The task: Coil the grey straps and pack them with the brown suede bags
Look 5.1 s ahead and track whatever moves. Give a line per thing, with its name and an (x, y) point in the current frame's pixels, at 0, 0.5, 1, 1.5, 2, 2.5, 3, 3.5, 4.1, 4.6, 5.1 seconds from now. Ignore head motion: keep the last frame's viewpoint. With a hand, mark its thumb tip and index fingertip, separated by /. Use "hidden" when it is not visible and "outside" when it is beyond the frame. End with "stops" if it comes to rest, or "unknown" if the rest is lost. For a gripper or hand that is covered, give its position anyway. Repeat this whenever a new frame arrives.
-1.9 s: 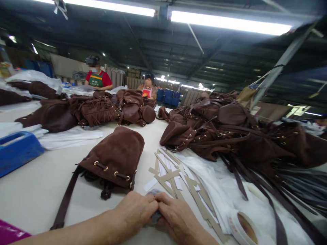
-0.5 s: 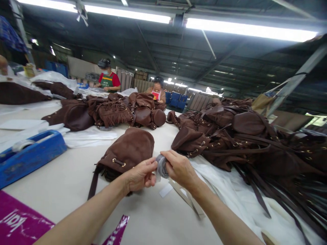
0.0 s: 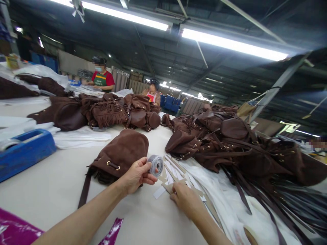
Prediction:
coiled grey sleeved strap: (155, 165) (154, 166) (157, 168) (160, 170) (166, 181) (169, 183) (167, 180) (164, 176) (169, 184) (164, 184) (163, 188)
cardboard strip: (171, 189) (175, 188) (177, 190) (170, 183) (173, 202) (178, 204) (172, 190) (174, 191) (176, 208) (168, 197) (165, 198)
left hand: (154, 161)/(153, 164) (152, 160)/(150, 164) (157, 165)/(154, 167) (162, 174)/(160, 175) (162, 190)/(164, 195) (166, 193)/(169, 198) (167, 180)/(165, 181) (161, 168)/(158, 171) (171, 182)/(163, 181) (167, 182)/(157, 169) (168, 182)/(163, 184)
right hand: (175, 193)/(173, 193) (182, 175)/(179, 183) (174, 186)/(174, 189) (173, 186)/(174, 192) (165, 187)/(163, 192) (169, 189)/(166, 192) (171, 190)/(163, 185) (176, 193)/(175, 201) (170, 188)/(166, 191) (167, 184)/(172, 191) (165, 198)/(170, 195)

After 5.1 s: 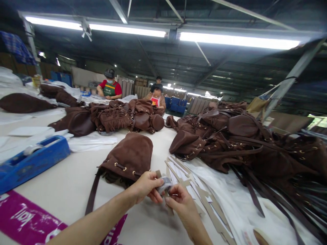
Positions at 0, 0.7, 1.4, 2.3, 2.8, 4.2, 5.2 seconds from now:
coiled grey sleeved strap: (164, 186) (159, 187) (161, 191) (161, 194) (161, 196) (159, 199) hidden
cardboard strip: (166, 196) (161, 196) (163, 188) (162, 191) (163, 195) (159, 198) hidden
left hand: (167, 180)/(165, 183) (162, 185)/(160, 187) (159, 194)/(163, 199) (160, 197)/(160, 198) (161, 198)/(163, 193) (159, 198)/(163, 200) unknown
right hand: (165, 196)/(171, 194) (163, 201)/(160, 194) (165, 190)/(164, 192) (165, 188)/(163, 191) (165, 189)/(162, 191) (167, 202)/(159, 201) outside

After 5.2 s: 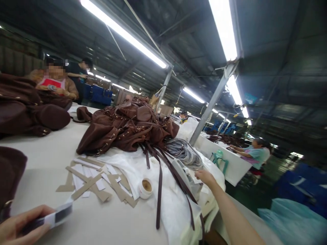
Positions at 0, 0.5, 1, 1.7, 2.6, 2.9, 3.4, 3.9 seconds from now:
coiled grey sleeved strap: hidden hidden (58, 205) (63, 206) (68, 210) (65, 212) (65, 211) (71, 211)
cardboard strip: hidden hidden (46, 211) (47, 214) (49, 220) (45, 223) (44, 223) (48, 227)

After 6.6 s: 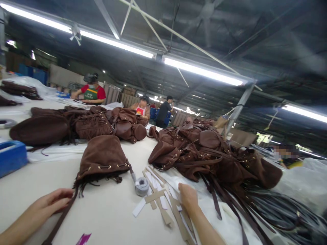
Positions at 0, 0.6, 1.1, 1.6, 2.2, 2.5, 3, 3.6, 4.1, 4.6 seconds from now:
translucent plastic sleeve: (197, 197) (150, 198) hidden hidden outside outside outside outside outside outside
brown bag strap with buckle: (62, 219) (62, 219) (62, 219) (68, 233) outside outside outside outside outside outside
left hand: (73, 197)/(75, 195) (138, 210)/(143, 206) unknown
right hand: (180, 190)/(180, 191) (148, 194)/(151, 203) outside (54, 226)/(61, 229) outside outside outside (62, 236)/(52, 240) (69, 226)/(62, 233) (66, 231)/(58, 237)

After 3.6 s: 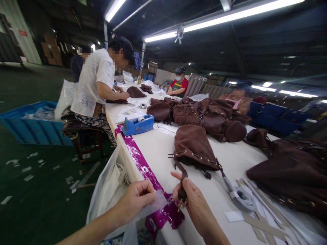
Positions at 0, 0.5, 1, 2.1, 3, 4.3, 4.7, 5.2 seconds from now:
translucent plastic sleeve: (151, 208) (159, 220) (160, 221) (167, 223) (167, 220) (168, 223) (168, 227) (174, 220)
brown bag strap with buckle: (182, 185) (181, 191) (179, 190) (175, 190) (173, 190) (174, 194) stops
left hand: (160, 197)/(151, 200) (169, 209)/(158, 211) (171, 208)/(160, 210) (176, 203)/(171, 200) (175, 194)/(167, 198) (175, 197)/(176, 197) (174, 199)/(176, 199) (173, 200)/(176, 197)
right hand: (183, 177)/(172, 175) (187, 175)/(178, 175) (184, 176)/(176, 176) (173, 179)/(175, 186) (174, 180)/(177, 190) (181, 201)/(180, 206) (180, 206)/(179, 213) (184, 196)/(183, 202)

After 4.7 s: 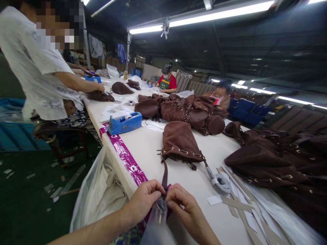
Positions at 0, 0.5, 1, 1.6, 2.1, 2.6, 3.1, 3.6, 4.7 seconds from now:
translucent plastic sleeve: (157, 223) (162, 215) (164, 201) (165, 191) (169, 187) (170, 187) (172, 192) (159, 187) (136, 176)
brown bag strap with buckle: (163, 192) (165, 189) (167, 181) (166, 183) (168, 178) (168, 178) (171, 187) (160, 180) (153, 167)
left hand: (162, 195)/(164, 195) (162, 196)/(164, 193) (163, 181)/(165, 180) (164, 168)/(166, 168) (168, 167)/(163, 167) (169, 166)/(163, 168) (169, 169)/(164, 168) (165, 163)/(161, 171) (150, 171)/(157, 167)
right hand: (168, 201)/(168, 207) (172, 191)/(171, 196) (172, 182)/(172, 187) (172, 169)/(172, 173) (169, 168)/(171, 174) (168, 168)/(170, 172) (165, 174)/(163, 177) (158, 165)/(159, 170) (158, 169)/(160, 174)

